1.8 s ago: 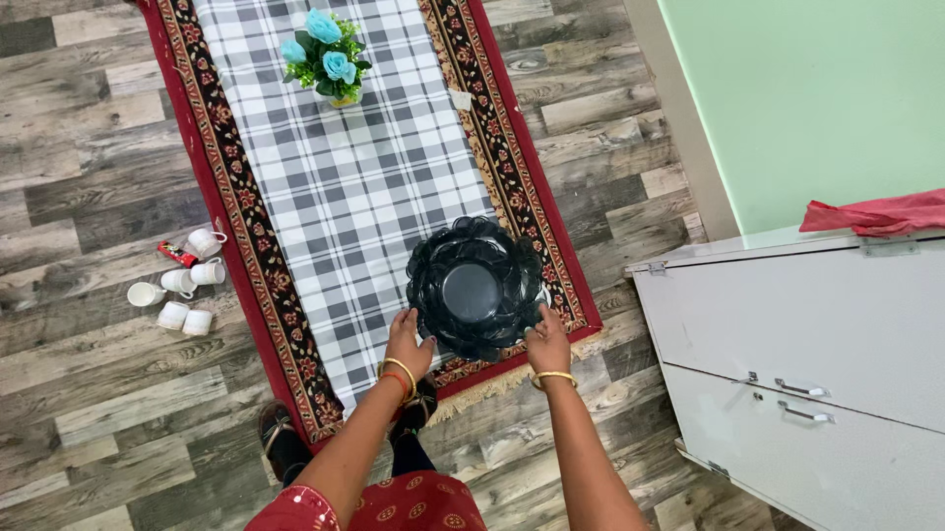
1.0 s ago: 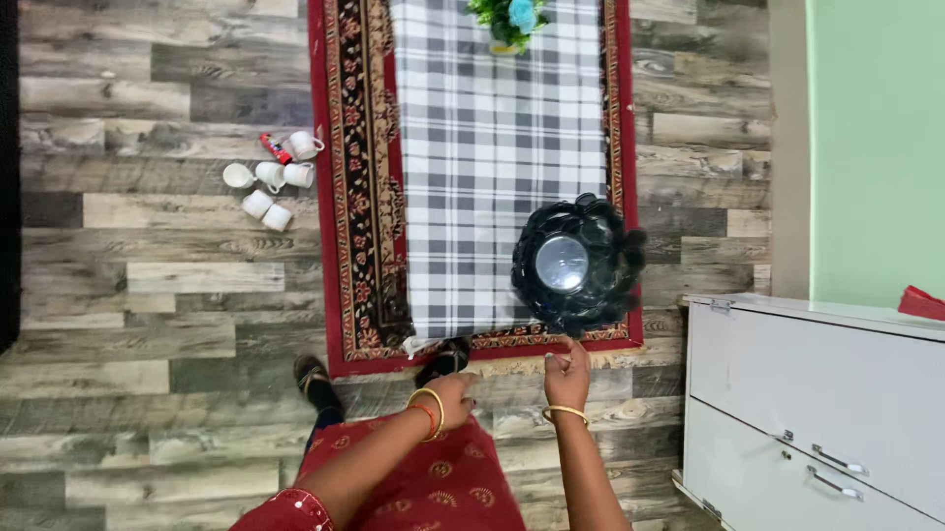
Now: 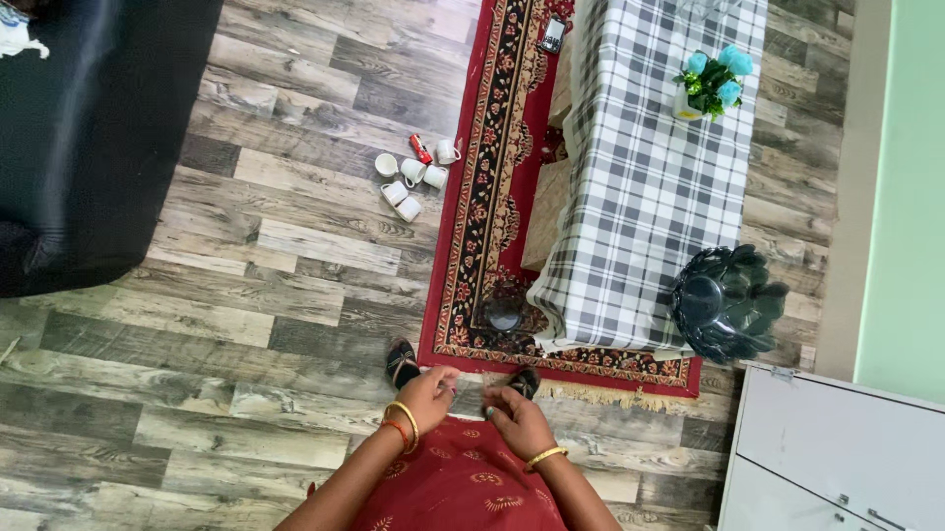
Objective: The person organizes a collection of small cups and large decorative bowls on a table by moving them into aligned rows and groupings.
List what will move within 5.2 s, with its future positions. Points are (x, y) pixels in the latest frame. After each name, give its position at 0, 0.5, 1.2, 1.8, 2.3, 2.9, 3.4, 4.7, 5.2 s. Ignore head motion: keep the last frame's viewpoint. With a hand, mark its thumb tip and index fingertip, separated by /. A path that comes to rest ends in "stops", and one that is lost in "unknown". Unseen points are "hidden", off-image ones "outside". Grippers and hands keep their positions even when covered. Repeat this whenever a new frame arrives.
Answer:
smoky translucent flower-pattern bowl: (503, 311) (503, 311) (503, 311) (503, 311) (507, 291) (445, 385) (514, 369) (497, 333) (560, 322)
left hand: (450, 391)/(455, 373) (478, 428)/(484, 413) (494, 417)/(495, 409) (503, 390)/(501, 383) (502, 386)/(500, 377) (455, 387)/(453, 370) (472, 385)/(469, 354) (542, 299)/(529, 273) (607, 271)/(609, 256)
right hand: (492, 414)/(485, 394) (513, 420)/(506, 405) (523, 349)/(519, 345) (527, 309)/(536, 311) (511, 309)/(512, 312) (506, 377)/(508, 381) (589, 421)/(590, 408) (646, 470)/(659, 444) (723, 444)/(734, 408)

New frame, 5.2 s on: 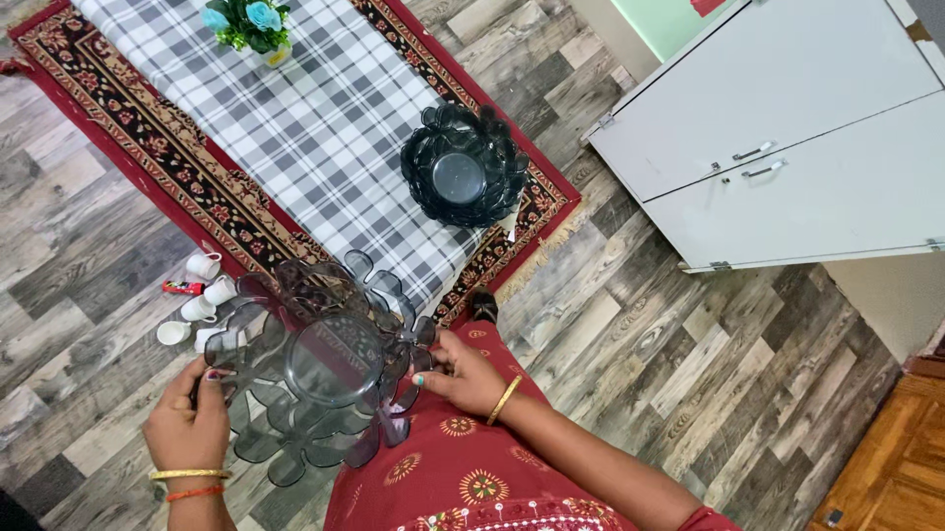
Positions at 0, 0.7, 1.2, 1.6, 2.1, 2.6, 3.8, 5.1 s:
smoky translucent flower-pattern bowl: (322, 364) (440, 228) (467, 177) (455, 171) (450, 170) (450, 172) (445, 165) (463, 174)
left hand: (206, 377)/(205, 359) (375, 271)/(345, 253) (436, 213)/(423, 205) (441, 212)/(407, 211) (447, 216)/(412, 218) (439, 206)/(407, 210) (422, 172)/(387, 168) (372, 304)/(361, 290)
right hand: (416, 380)/(412, 339) (511, 234)/(501, 212) (526, 169)/(519, 151) (514, 180)/(510, 155) (499, 174)/(497, 145) (502, 164)/(502, 147) (503, 191)/(503, 184) (390, 285)/(376, 281)

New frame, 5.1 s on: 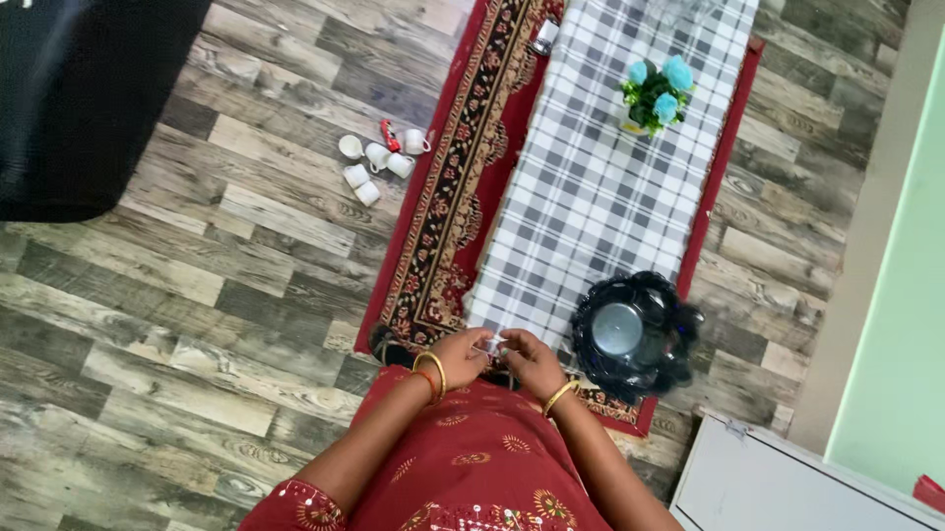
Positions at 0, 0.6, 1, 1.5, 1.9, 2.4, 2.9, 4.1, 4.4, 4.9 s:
left hand: (486, 358)/(490, 335) (294, 361)/(302, 336) (257, 331)/(261, 307) (283, 178)/(290, 156) (314, 92)/(324, 71) (305, 20)/(324, 10) outside (328, 80)/(340, 81) (347, 92)/(360, 95) (369, 49)/(382, 57)
right hand: (506, 355)/(501, 337) (334, 353)/(327, 335) (331, 303)/(326, 295) (336, 170)/(329, 161) (348, 106)/(339, 99) (392, 82)/(391, 80) outside (343, 100)/(352, 96) (356, 102)/(361, 105) (381, 80)/(385, 80)

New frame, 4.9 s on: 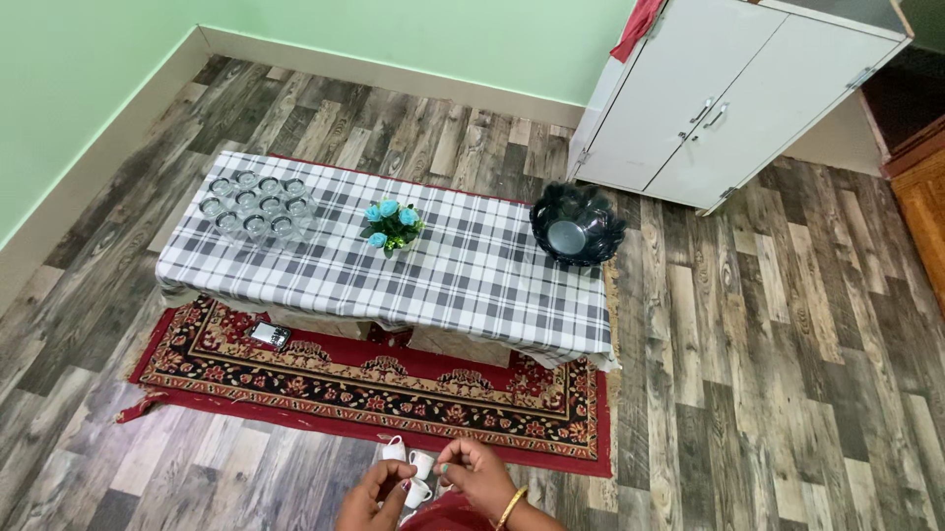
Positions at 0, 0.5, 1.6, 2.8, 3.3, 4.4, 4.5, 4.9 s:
white mug with pink patterned band: (394, 451) (394, 451) (394, 451) (414, 395) (382, 419) (475, 215) (475, 204) (474, 190)
left hand: (406, 487)/(410, 471) (358, 479)/(363, 465) (376, 422)/(374, 417) (385, 403)/(381, 402) (377, 406)/(372, 399) (457, 225)/(449, 204) (459, 217)/(450, 195) (467, 212)/(450, 187)
right hand: (443, 468)/(443, 464) (375, 474)/(372, 464) (462, 395)/(459, 393) (414, 382)/(414, 372) (388, 375)/(393, 366) (467, 225)/(486, 203) (468, 216)/(487, 196) (470, 203)/(487, 187)

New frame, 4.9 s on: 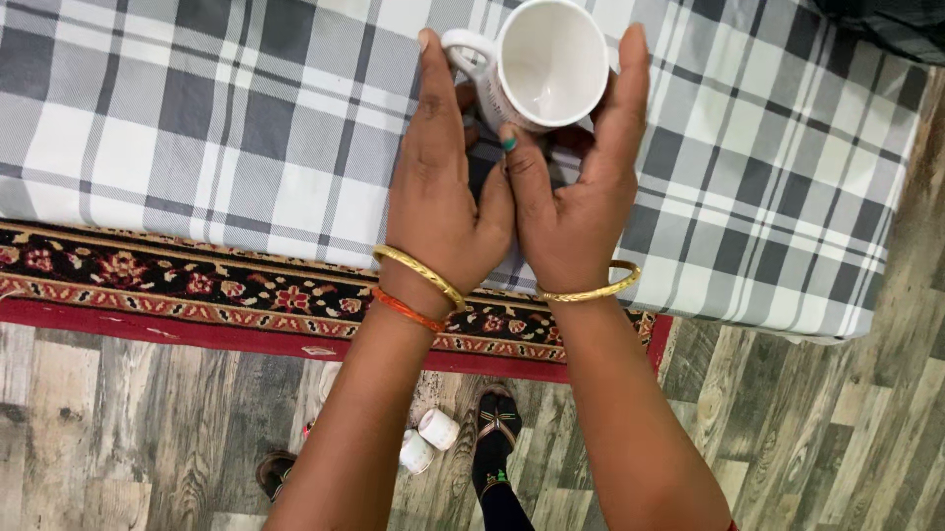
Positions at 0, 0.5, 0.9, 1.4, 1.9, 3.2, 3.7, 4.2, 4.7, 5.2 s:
white mug with pink patterned band: (540, 66) (585, 76) hidden hidden hidden (489, 72) stops
white mug with pink patterned band: (383, 425) (383, 425) (383, 425) (383, 425) (412, 414) (595, 96) (579, 71) hidden hidden hidden
white mug with blue patterned band: (380, 471) (380, 471) (380, 471) (380, 471) (380, 471) (380, 471) (380, 471) (380, 471) (380, 471) (409, 410)
left hand: (493, 165)/(418, 48) (516, 185)/(491, 94) (433, 464)/(445, 432) (362, 485)/(364, 455) (411, 454)/(390, 404) (542, 185)/(532, 114) (534, 167)/(520, 86) (423, 348)/(439, 322) (360, 421)/(364, 400) (409, 440)/(389, 394)
right hand: (511, 129)/(617, 61) (539, 128)/(616, 93) (510, 449)/(525, 433) (444, 464)/(449, 426) (421, 437)/(426, 423) (556, 153)/(653, 109) (560, 122)/(599, 122) (599, 277)/(607, 286) (430, 430)/(428, 407) (425, 435)/(422, 421)

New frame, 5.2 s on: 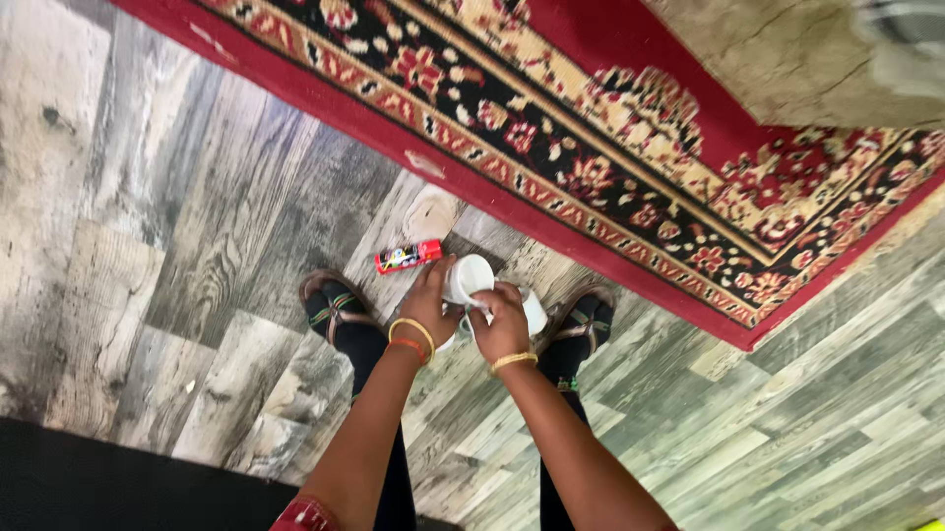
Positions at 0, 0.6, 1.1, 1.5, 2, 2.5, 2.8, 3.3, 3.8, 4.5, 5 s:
white mug with blue patterned band: (468, 279) (510, 337) outside outside outside hidden hidden hidden outside stops
white mug with dark dotted band: (413, 326) (413, 326) (413, 326) (413, 326) (413, 326) (413, 326) (413, 326) (400, 313) (458, 319) hidden hidden
left hand: (457, 311)/(451, 254) (499, 378)/(487, 287) (837, 292)/outside unknown
right hand: (474, 312)/(475, 297) (527, 385)/(579, 316) (932, 399)/outside unknown

